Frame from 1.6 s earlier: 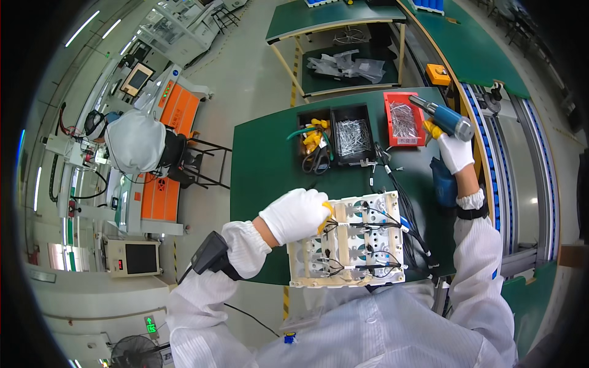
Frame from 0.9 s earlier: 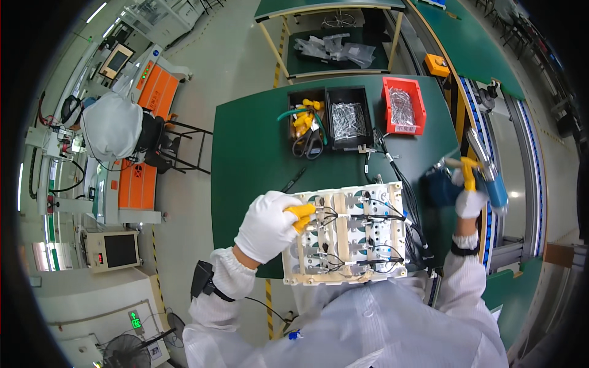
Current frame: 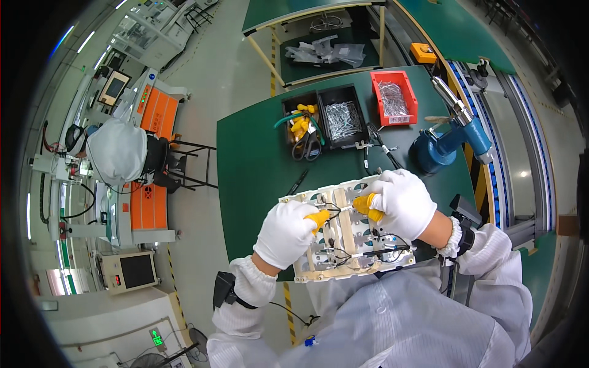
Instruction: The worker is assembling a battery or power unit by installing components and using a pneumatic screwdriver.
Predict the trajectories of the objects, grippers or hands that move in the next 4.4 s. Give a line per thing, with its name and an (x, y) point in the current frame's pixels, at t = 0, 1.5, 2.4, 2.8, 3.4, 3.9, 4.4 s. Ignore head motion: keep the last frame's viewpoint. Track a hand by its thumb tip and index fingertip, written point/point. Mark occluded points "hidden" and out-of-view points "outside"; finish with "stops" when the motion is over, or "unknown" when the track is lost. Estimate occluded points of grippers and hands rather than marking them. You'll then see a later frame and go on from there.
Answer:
black marker pen: (299, 181) (400, 152) (346, 157) (349, 158) (353, 159) (392, 147) (395, 151)
left hand: (310, 227)/(317, 219) (257, 171)/(270, 168) (222, 183)/(220, 190) (223, 183)/(221, 190) unknown
right hand: (377, 216)/(369, 202) (369, 171)/(373, 163) (320, 192)/(320, 183) (324, 190)/(324, 181) (326, 190)/(323, 180) (371, 164)/(373, 161) (375, 171)/(381, 162)

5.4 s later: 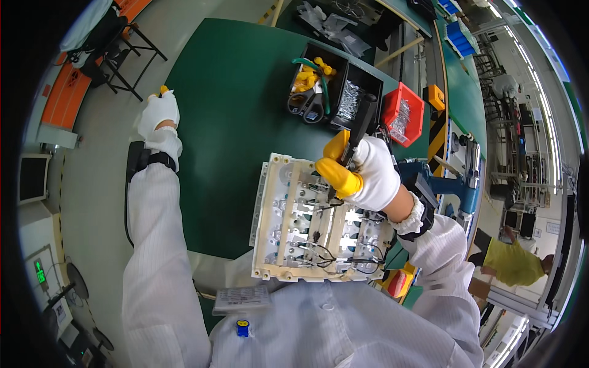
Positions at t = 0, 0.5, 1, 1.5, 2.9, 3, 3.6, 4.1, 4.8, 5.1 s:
black marker pen: (353, 143) (336, 151) (337, 166) (426, 208) (416, 244) (410, 226) (345, 203) (328, 210) (328, 231) (338, 225)
right hand: (314, 177)/(323, 161) (305, 185)/(308, 168) (300, 199)/(308, 183) (403, 208)/(405, 203) (370, 254)/(381, 247) (351, 243)/(368, 236) (301, 227)/(298, 212) (300, 238)/(304, 231) (299, 260)/(300, 244) (296, 261)/(306, 245)

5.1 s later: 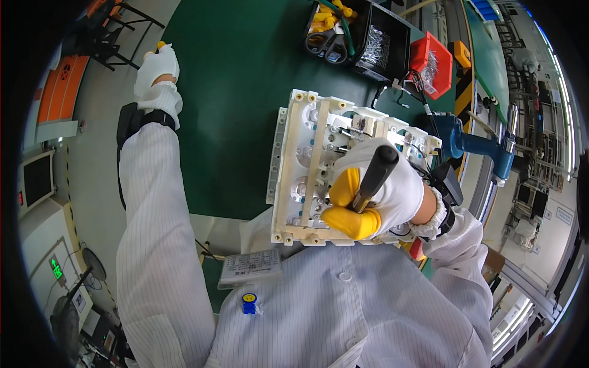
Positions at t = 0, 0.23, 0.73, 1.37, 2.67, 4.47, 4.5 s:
white battery cover frame with wiring harness: (346, 173) (346, 173) (346, 173) (346, 173) (377, 180) (431, 316) (427, 319)
black marker pen: (373, 179) (355, 202) (461, 225) (456, 228) (448, 210) hidden hidden
left hand: (164, 46)/(151, 57) (162, 45)/(151, 53) (163, 46)/(150, 56) (148, 107)/(162, 98) (341, 241)/(352, 240) (421, 308)/(423, 291) (425, 309)/(427, 296)
right hand: (325, 223)/(337, 203) (323, 231)/(335, 211) (402, 231)/(418, 218) (434, 197)/(452, 163) (419, 194)/(417, 176) (463, 318)/(449, 310) (462, 325)/(450, 317)

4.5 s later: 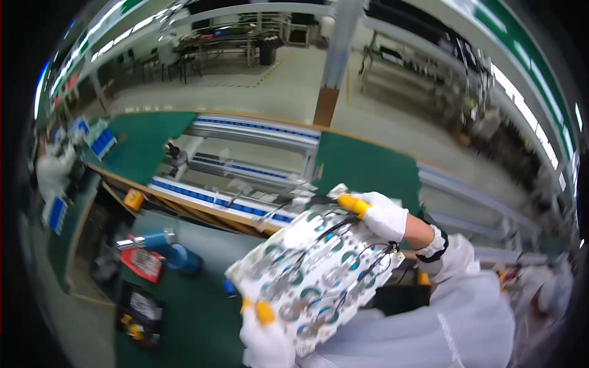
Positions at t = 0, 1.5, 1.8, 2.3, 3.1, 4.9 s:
white battery cover frame with wiring harness: (315, 273) (422, 215) (424, 214) (428, 213) (435, 210) (435, 210)
left hand: (266, 308)/(262, 298) (374, 230)/(369, 227) (374, 229)/(368, 227) (377, 230)/(370, 226) (376, 229)/(373, 227) (382, 235)/(376, 238)
right hand: (343, 201)/(340, 213) (453, 277)/(457, 274) (454, 277)/(457, 274) (450, 283)/(455, 276) (451, 279)/(455, 274) (452, 277)/(455, 275)

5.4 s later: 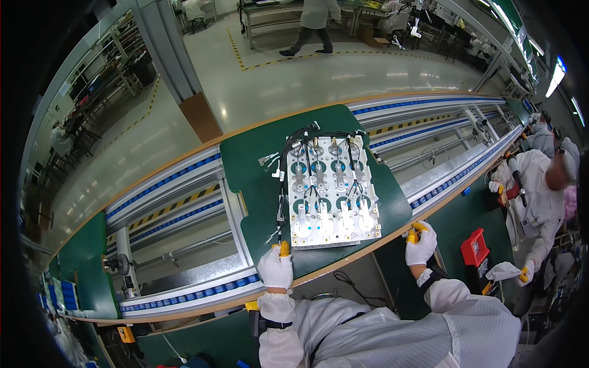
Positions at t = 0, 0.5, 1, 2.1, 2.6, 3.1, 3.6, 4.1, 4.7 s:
right hand: (414, 232)/(418, 228) (414, 233)/(418, 227) (414, 233)/(417, 227) (433, 239)/(431, 230) stops

